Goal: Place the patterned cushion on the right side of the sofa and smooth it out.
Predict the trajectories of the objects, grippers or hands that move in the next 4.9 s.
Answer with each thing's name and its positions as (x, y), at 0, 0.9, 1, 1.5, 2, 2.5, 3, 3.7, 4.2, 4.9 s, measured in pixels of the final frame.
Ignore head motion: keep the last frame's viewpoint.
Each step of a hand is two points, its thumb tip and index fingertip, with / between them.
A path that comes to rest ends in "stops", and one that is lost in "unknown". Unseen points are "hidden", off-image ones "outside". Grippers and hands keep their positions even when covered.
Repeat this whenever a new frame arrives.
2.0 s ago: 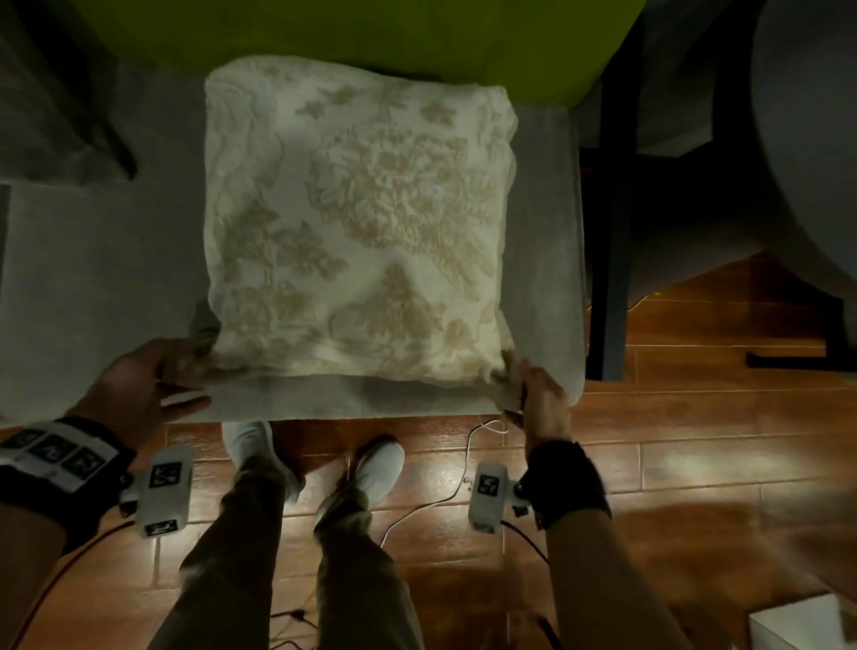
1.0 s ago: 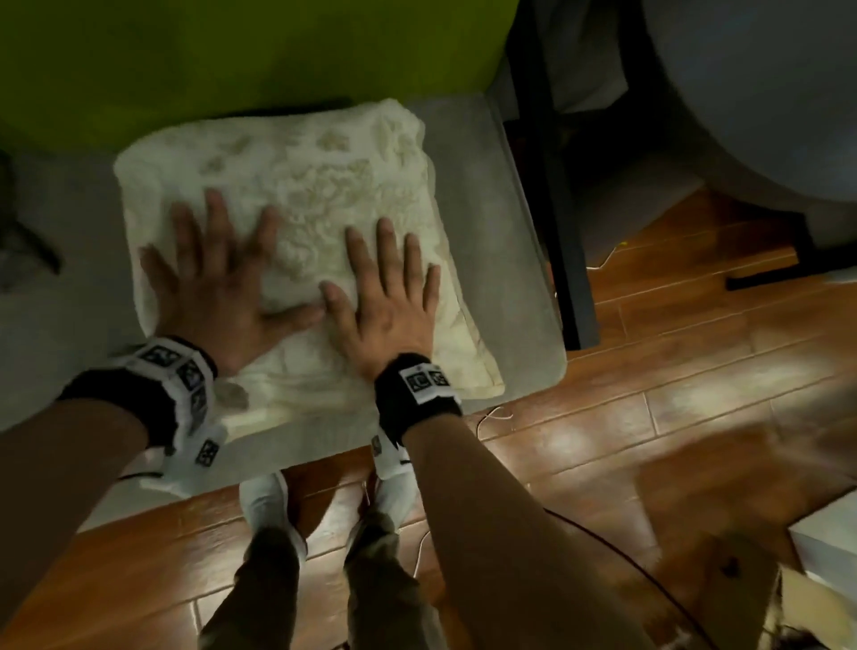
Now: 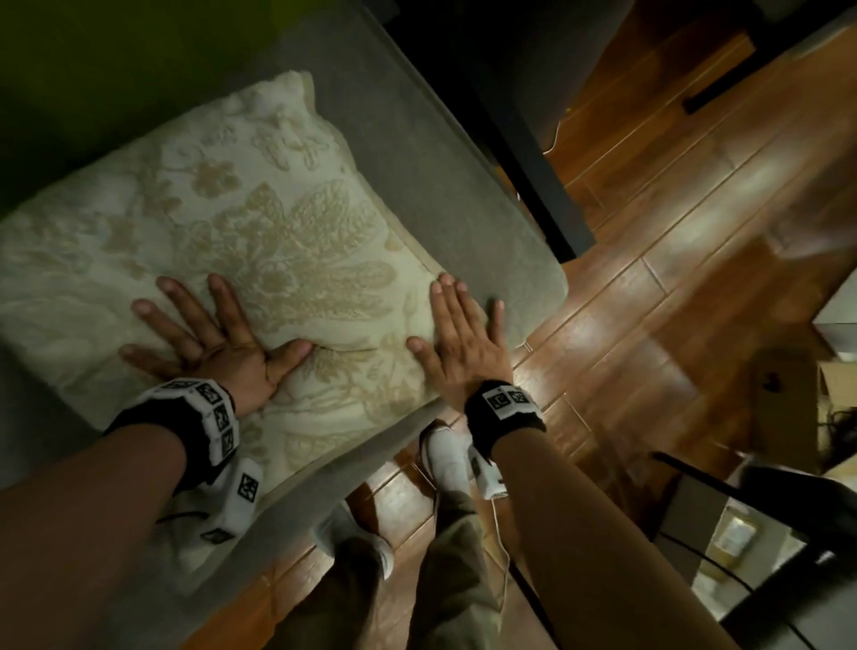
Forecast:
cream floral patterned cushion: (234, 306) (234, 306) (234, 306) (232, 295) (258, 310) (242, 304) (242, 304) (242, 304) (239, 313) (240, 334)
left hand: (319, 330)/(204, 269) (278, 392)/(213, 343) (257, 440)/(188, 409) (211, 519)/(196, 523) (191, 578)/(186, 573) (264, 432)/(154, 394) (322, 459)/(203, 414) (341, 423)/(263, 364) (162, 550)/(175, 526) (121, 575)/(113, 569)
right hand: (413, 336)/(434, 284) (311, 325)/(307, 260) (310, 326)/(309, 261) (299, 310)/(300, 229) (245, 467)/(186, 379) (283, 428)/(258, 318) (361, 444)/(313, 331) (383, 376)/(362, 300) (459, 312)/(451, 293) (484, 292)/(484, 282)

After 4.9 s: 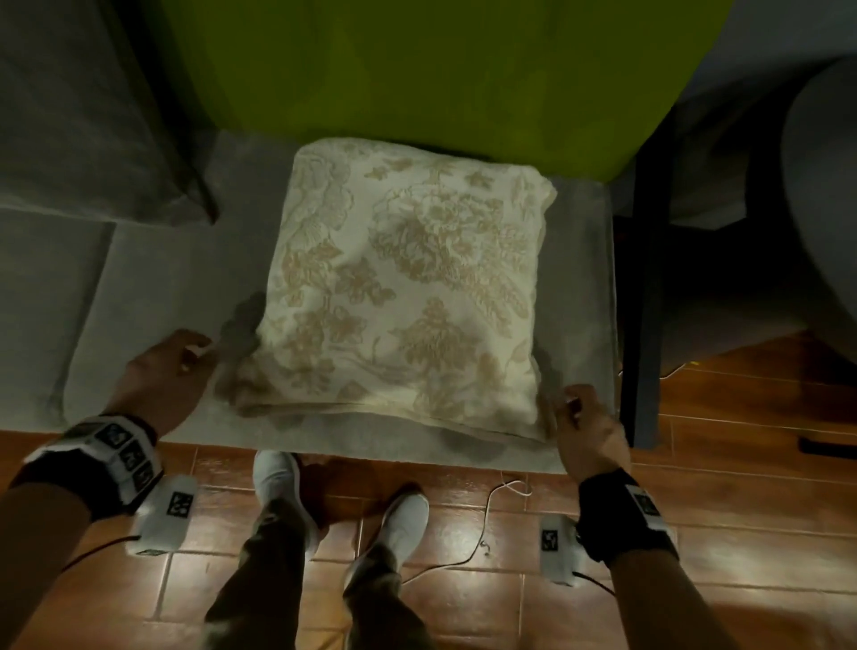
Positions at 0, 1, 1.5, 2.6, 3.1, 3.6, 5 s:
left hand: (221, 353)/(215, 347) (350, 289)/(361, 250) (288, 126)/(295, 127) (293, 175)/(281, 185) (260, 155)/(253, 145) (218, 100)/(223, 138) (390, 218)/(394, 186)
right hand: (556, 402)/(560, 398) (471, 324)/(501, 273) (576, 161)/(573, 166) (583, 155)/(581, 173) (588, 148)/(585, 170) (581, 151)/(586, 179) (468, 238)/(494, 207)

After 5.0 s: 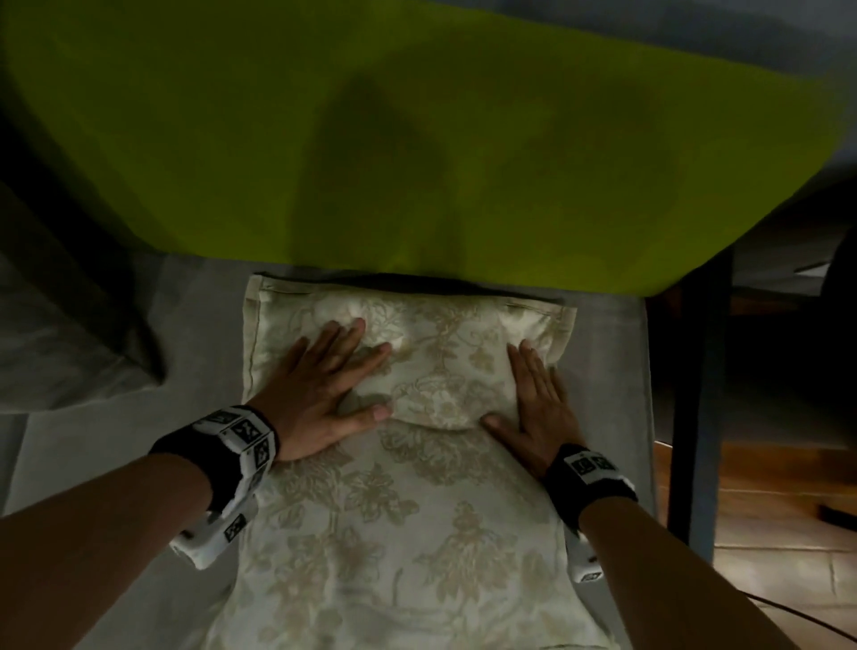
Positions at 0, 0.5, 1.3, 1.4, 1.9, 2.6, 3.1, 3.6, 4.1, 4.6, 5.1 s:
cream floral patterned cushion: (407, 466) (407, 466) (407, 466) (407, 466) (407, 466) (407, 466) (407, 466) (407, 466) (406, 466) (412, 478) (422, 494)
left hand: (386, 414)/(389, 347) (370, 432)/(408, 361) (403, 402)/(424, 354) (404, 413)/(428, 361) (385, 391)/(374, 327) (355, 516)/(396, 436) (328, 513)/(352, 411) (316, 590)/(321, 476) (229, 488)/(254, 479) (215, 497)/(219, 499) (343, 450)/(267, 412)
right hand: (484, 412)/(512, 346) (451, 435)/(431, 364) (515, 334)/(510, 312) (486, 371)/(474, 319) (485, 404)/(492, 343) (445, 500)/(430, 419) (474, 487)/(491, 406) (481, 604)/(504, 505) (591, 490)/(575, 471) (584, 509)/(582, 522) (590, 461)/(560, 443)

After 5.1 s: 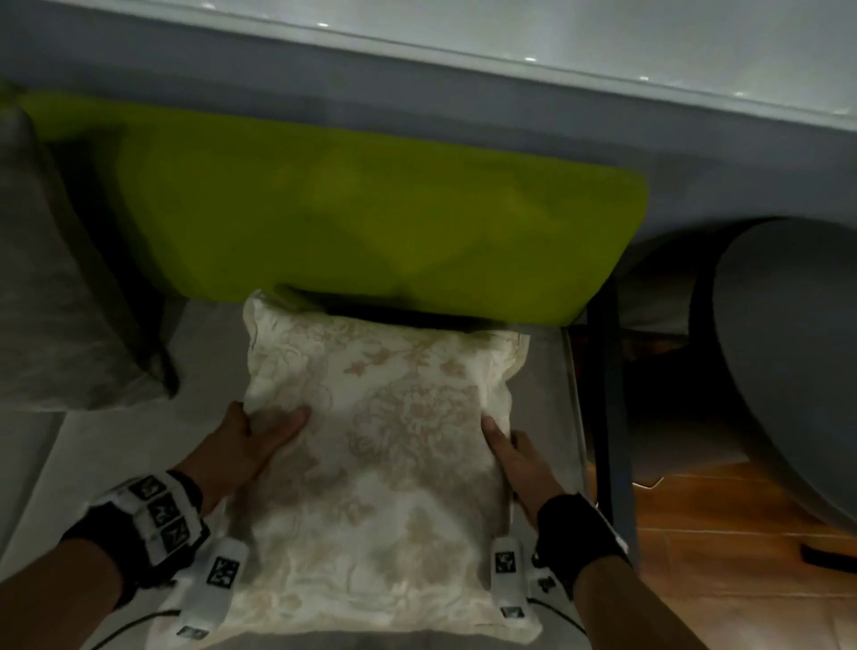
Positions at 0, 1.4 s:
cream floral patterned cushion: (375, 469) (490, 287)
left hand: (308, 409)/(256, 402) (436, 330)/(374, 246)
right hand: (487, 414)/(488, 430) (590, 313)/(650, 273)

